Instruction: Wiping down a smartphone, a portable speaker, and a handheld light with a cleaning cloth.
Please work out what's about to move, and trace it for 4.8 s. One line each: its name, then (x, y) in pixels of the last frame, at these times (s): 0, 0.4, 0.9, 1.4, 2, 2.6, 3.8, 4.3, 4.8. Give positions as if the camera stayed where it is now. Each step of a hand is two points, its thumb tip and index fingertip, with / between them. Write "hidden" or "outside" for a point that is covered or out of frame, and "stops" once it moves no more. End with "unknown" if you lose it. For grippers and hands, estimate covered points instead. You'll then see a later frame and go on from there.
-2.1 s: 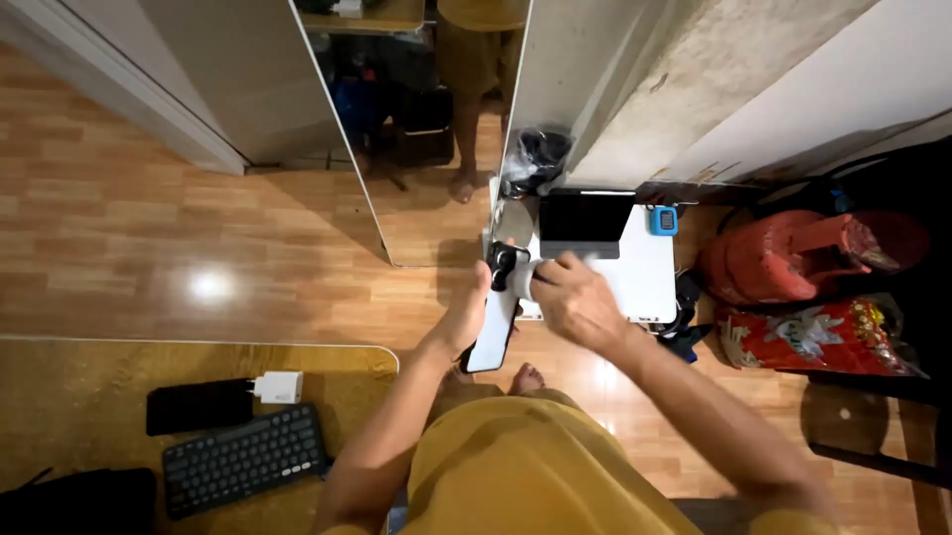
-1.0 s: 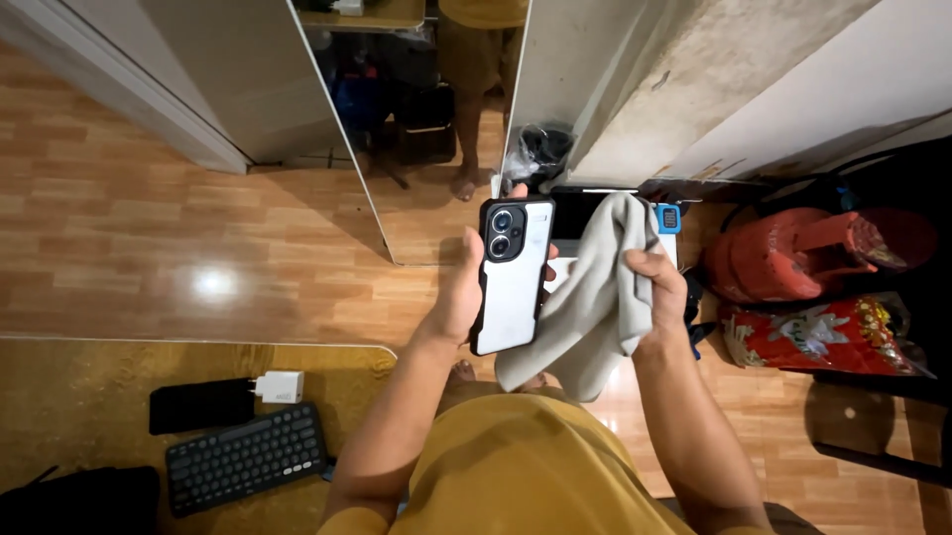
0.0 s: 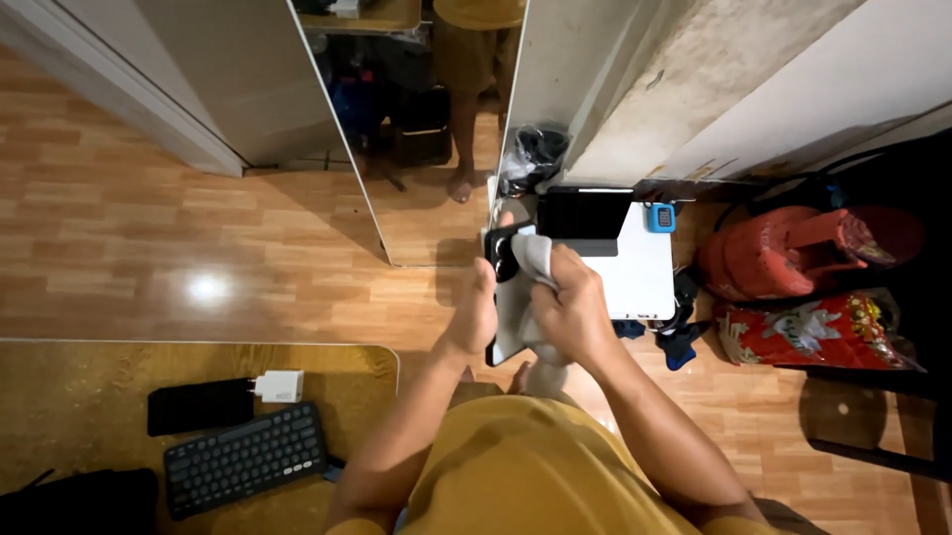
white-backed smartphone in black-edged case: (507, 294) (499, 291) (492, 289) (498, 297) (490, 301) (494, 302) (499, 334) (441, 415) outside
light grey cleaning cloth: (527, 291) (518, 302) (514, 327) (520, 274) (508, 272) (516, 257) (516, 332) (455, 385) outside
left hand: (479, 259)/(510, 216) (478, 260)/(496, 221) (465, 258)/(494, 219) (472, 257)/(505, 226) (463, 255)/(500, 229) (468, 253)/(508, 227) (450, 310)/(465, 260) (401, 385)/(421, 342) outside
right hand: (543, 283)/(524, 244) (535, 289)/(515, 247) (527, 306)/(509, 283) (531, 294)/(506, 268) (531, 295)/(514, 281) (527, 288)/(507, 257) (529, 356)/(506, 347) (470, 392)/(446, 399) outside

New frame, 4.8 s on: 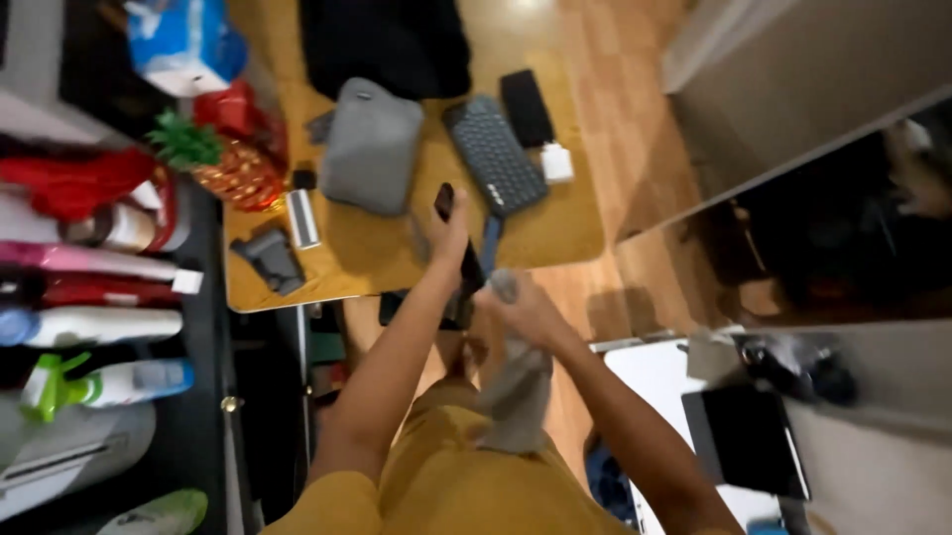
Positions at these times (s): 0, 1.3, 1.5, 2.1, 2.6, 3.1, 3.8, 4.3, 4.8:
white-backed smartphone in black-edged case: (460, 241) (429, 146) (462, 139) stops
light grey cleaning cloth: (515, 369) (543, 202) (578, 184) (637, 146) (720, 174) (884, 379) outside outside outside
black smartphone: (525, 107) (525, 107) (525, 107) (526, 89) (628, 124) (758, 368) outside outside outside
left hand: (461, 191)/(444, 199) (449, 174)/(411, 150) (488, 135)/(469, 103) (547, 100)/(496, 78) (635, 116)/(637, 91) (822, 336)/(830, 371) outside outside outside
right hand: (489, 286)/(493, 275) (564, 139)/(561, 138) (616, 122)/(610, 117) (672, 96)/(663, 91) (789, 150)/(777, 133) (819, 370)/(865, 358) outside outside outside

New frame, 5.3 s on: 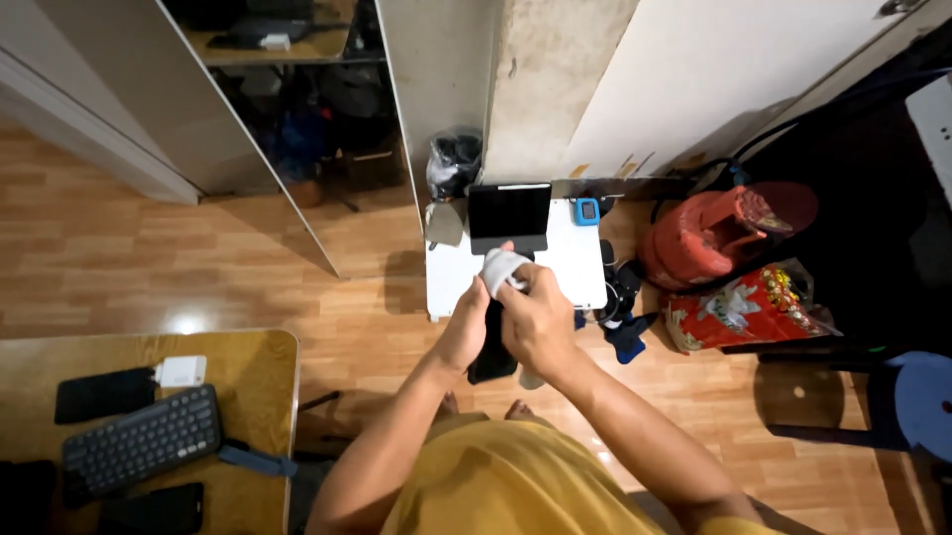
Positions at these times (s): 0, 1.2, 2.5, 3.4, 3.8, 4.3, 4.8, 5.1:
light grey cleaning cloth: (503, 270) (490, 318) (493, 286) (506, 237) (502, 241) (477, 312) (479, 321) (493, 280)
black smartphone: (492, 322) (491, 287) (489, 277) (484, 282) (482, 275) (462, 269) (479, 276) (476, 272)
left hand: (479, 282)/(509, 254) (455, 248)/(490, 214) (455, 251)/(483, 217) (466, 250)/(508, 230) (464, 245)/(505, 227) (426, 241)/(484, 226) (443, 254)/(492, 232) (458, 258)/(500, 231)
right hand: (509, 300)/(491, 280) (498, 334)/(481, 317) (499, 316)/(487, 299) (504, 264)/(491, 237) (498, 281)/(489, 255) (494, 337)/(475, 327) (494, 342)/(469, 330) (500, 318)/(490, 289)

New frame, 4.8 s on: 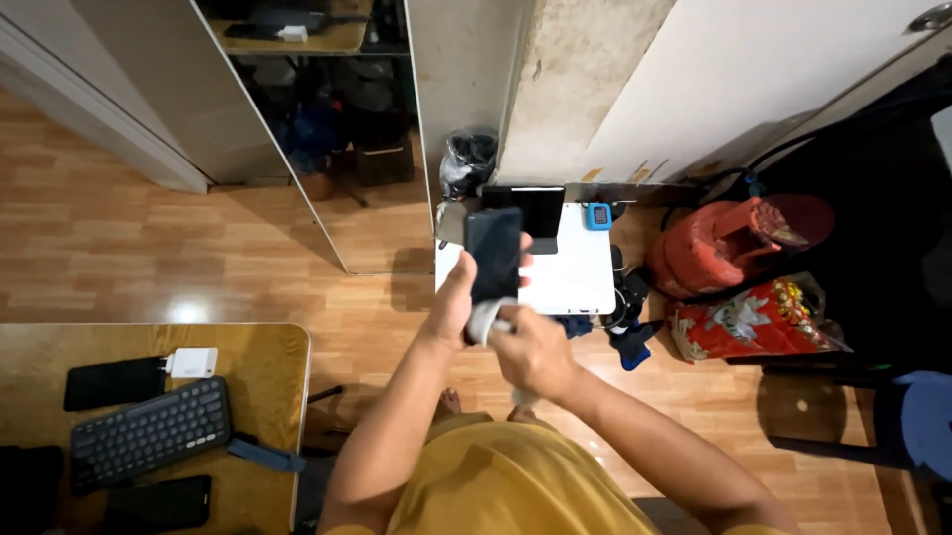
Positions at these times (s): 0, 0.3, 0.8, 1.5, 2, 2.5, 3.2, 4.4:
light grey cleaning cloth: (489, 320) (505, 278) (501, 310) (520, 277) (518, 306) (514, 262) (535, 266) (496, 302)
black smartphone: (492, 273) (490, 269) (492, 279) (492, 279) (500, 290) (507, 318) (505, 313) (471, 278)
left hand: (456, 250)/(505, 229) (472, 255)/(514, 229) (464, 255)/(511, 232) (480, 264)/(509, 231) (482, 274)/(500, 231) (498, 281)/(525, 253) (485, 280)/(513, 252) (435, 246)/(495, 243)
right hand: (504, 341)/(479, 328) (511, 317)/(502, 287) (509, 331)/(501, 301) (518, 315)/(514, 287) (520, 327)/(513, 300) (526, 286)/(509, 260) (538, 299)/(524, 265) (507, 330)/(489, 316)

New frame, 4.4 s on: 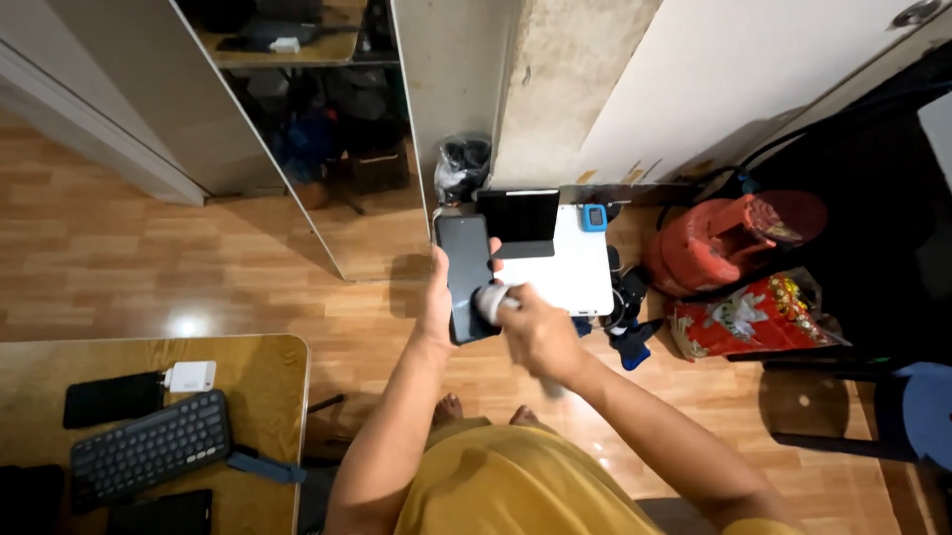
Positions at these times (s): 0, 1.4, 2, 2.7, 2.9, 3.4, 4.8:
light grey cleaning cloth: (494, 302) (492, 269) (485, 334) (490, 307) (521, 269) (493, 308) (518, 314)
black smartphone: (469, 278) (484, 290) (480, 273) (490, 289) (493, 291) (487, 281) (507, 279)
left hand: (433, 246)/(492, 243) (459, 255)/(508, 251) (443, 257)/(479, 229) (460, 261)/(484, 222) (462, 269)/(486, 224) (457, 266)/(478, 222) (453, 253)/(493, 215)
right hand: (505, 329)/(487, 316) (498, 298)/(481, 281) (496, 349)/(482, 334) (507, 328)/(488, 299) (517, 305)/(504, 274) (500, 340)/(488, 307) (504, 345)/(489, 325)

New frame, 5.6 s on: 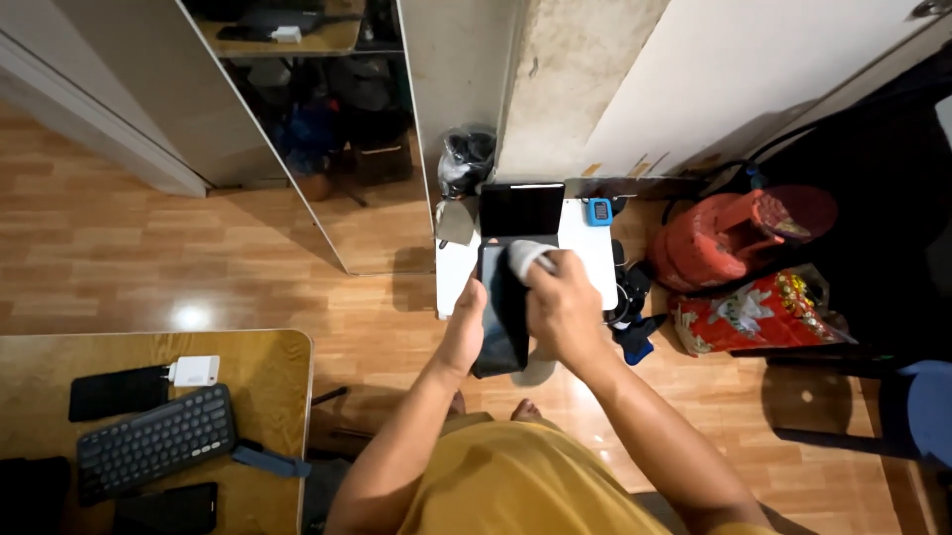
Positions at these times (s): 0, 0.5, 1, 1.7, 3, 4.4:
light grey cleaning cloth: (528, 260) (538, 262) (505, 279) (521, 261) (545, 351) (500, 337)
black smartphone: (503, 308) (503, 309) (502, 298) (495, 299) (468, 278) (505, 287)
left hand: (476, 282)/(503, 247) (479, 283)/(514, 257) (472, 267)/(511, 253) (470, 273)/(515, 261) (418, 254)/(483, 236) (479, 252)/(526, 262)
right hand: (534, 289)/(514, 259) (545, 290)/(529, 264) (511, 314)/(496, 289) (508, 305)/(509, 275) (568, 312)/(571, 311) (504, 365)/(491, 346)

